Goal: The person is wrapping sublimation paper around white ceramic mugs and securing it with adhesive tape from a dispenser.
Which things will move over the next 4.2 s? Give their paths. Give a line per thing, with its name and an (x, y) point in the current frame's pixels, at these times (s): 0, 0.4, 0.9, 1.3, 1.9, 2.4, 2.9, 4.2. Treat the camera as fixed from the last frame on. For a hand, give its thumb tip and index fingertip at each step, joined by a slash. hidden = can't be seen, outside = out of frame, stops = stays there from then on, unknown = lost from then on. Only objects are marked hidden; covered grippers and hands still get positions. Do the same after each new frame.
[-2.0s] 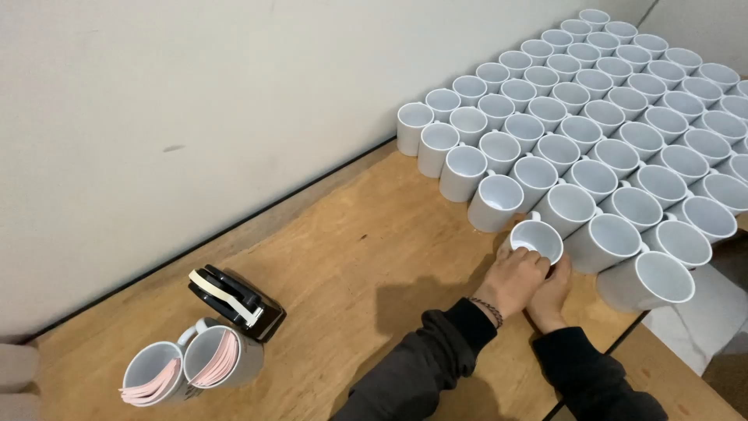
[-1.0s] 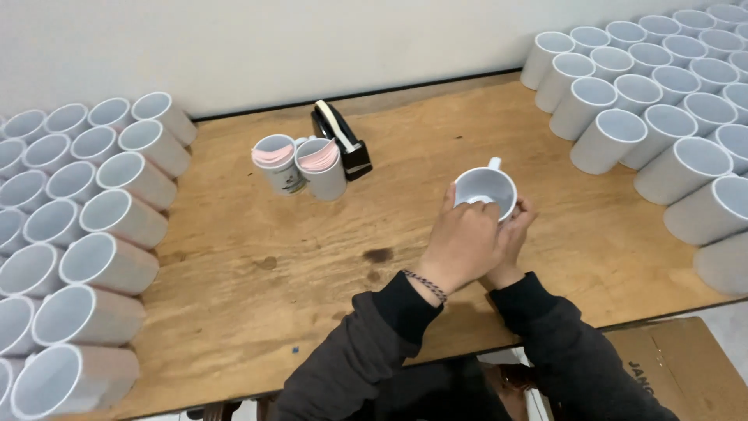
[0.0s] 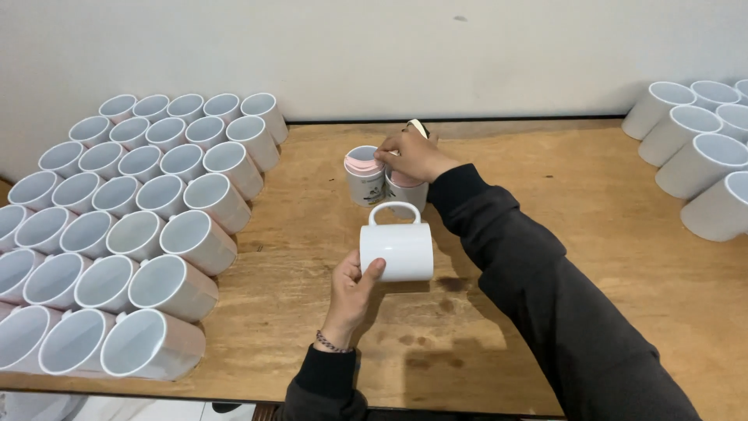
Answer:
right hand: (378, 154)/(378, 163) (375, 155)/(374, 159) (367, 155)/(395, 147) (369, 157)/(379, 162) (370, 154)/(382, 161) (370, 154)/(381, 162) (365, 149)/(373, 159) (349, 144)/(343, 147)

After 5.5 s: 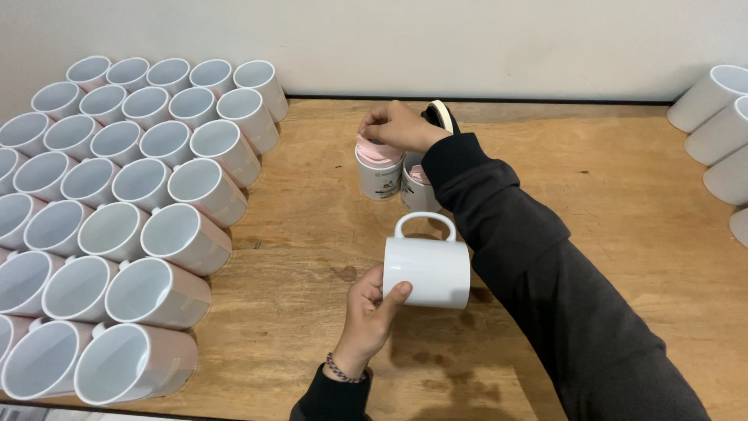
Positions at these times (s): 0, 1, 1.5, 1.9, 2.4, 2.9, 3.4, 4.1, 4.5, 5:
right hand: (364, 130)/(362, 138) (359, 133)/(363, 141) (356, 131)/(356, 140) (354, 133)/(354, 138) (356, 133)/(357, 140) (360, 139)/(365, 151) (362, 135)/(377, 134) (376, 128)/(373, 128) (381, 131)/(382, 140) (382, 133)/(384, 143)

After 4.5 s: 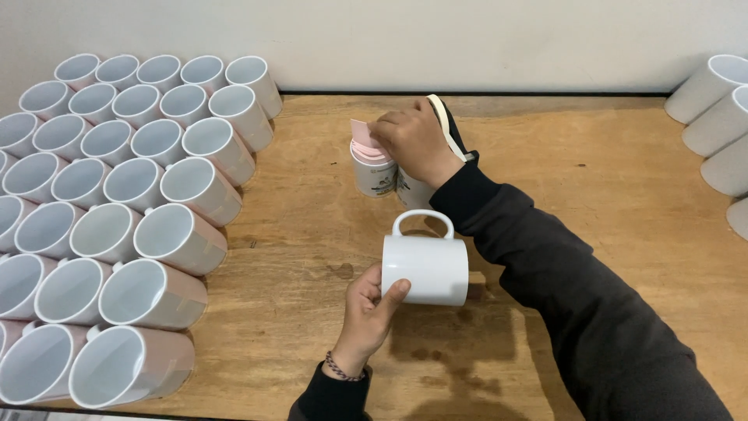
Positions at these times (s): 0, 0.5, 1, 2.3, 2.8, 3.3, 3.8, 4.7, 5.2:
right hand: (376, 126)/(378, 136) (378, 128)/(380, 139) (391, 133)/(396, 138) (387, 137)/(389, 135) (370, 144)/(387, 149) (370, 145)/(385, 151) (373, 133)/(383, 144) (377, 144)/(381, 153) (378, 144)/(388, 153)

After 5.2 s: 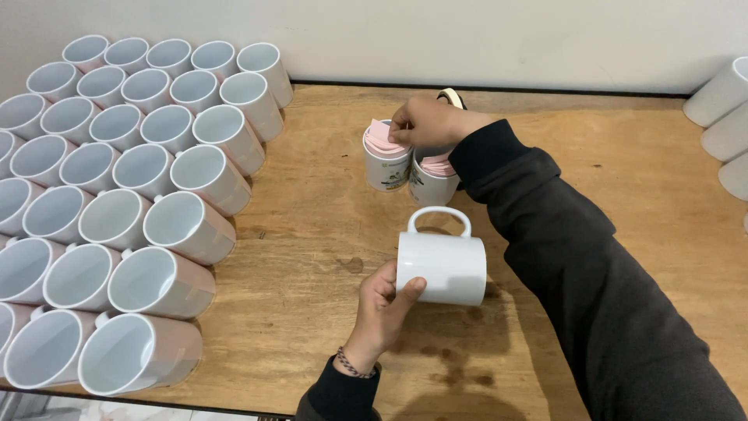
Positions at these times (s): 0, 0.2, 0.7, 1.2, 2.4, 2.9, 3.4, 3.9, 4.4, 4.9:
right hand: (394, 137)/(404, 147) (396, 136)/(393, 142) (386, 125)/(390, 132) (390, 127)/(397, 135) (394, 124)/(397, 139) (391, 130)/(397, 143) (389, 130)/(401, 147) (392, 131)/(398, 148) (387, 135)/(400, 146) (388, 133)/(409, 139)

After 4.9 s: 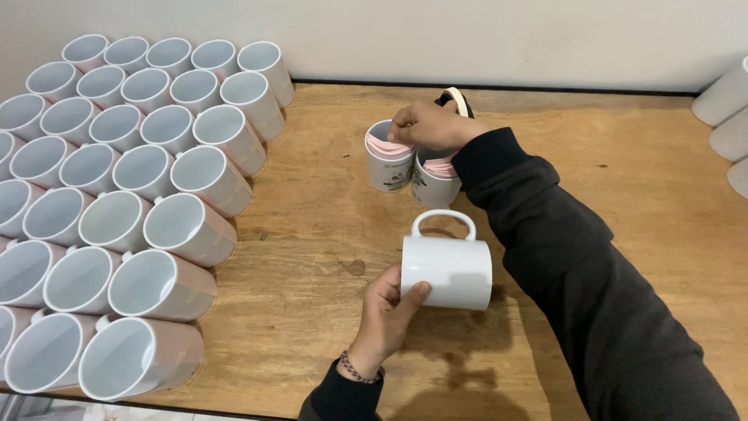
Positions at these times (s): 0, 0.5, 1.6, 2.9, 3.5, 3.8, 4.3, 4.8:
pink sublimation paper sheet: (387, 143) (392, 128) (391, 135) (391, 133) (389, 130) (389, 133) (389, 144) (391, 143)
right hand: (391, 134)/(412, 140) (395, 113)/(406, 125) (411, 131)/(418, 135) (425, 122)/(421, 128) (411, 120)/(406, 125) (405, 125)/(413, 129) (415, 140)/(399, 147) (415, 137)/(406, 139)

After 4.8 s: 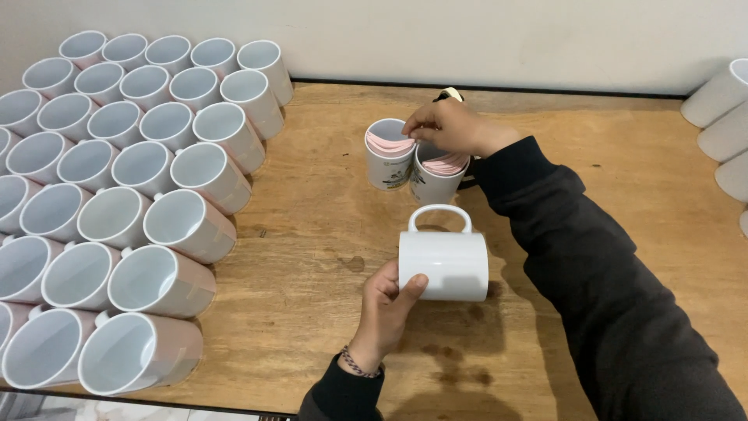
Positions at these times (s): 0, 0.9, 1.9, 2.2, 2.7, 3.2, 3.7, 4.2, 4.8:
pink sublimation paper sheet: (390, 140) (390, 140) (390, 140) (390, 141) (390, 140) (396, 127) (391, 129) (392, 127) (466, 161)
right hand: (414, 134)/(405, 136) (419, 130)/(427, 112) (419, 134)/(422, 110) (417, 136)/(423, 110) (414, 134)/(426, 113) (425, 113)/(428, 94) (411, 133)/(405, 119) (411, 120)/(417, 118) (463, 104)/(462, 104)

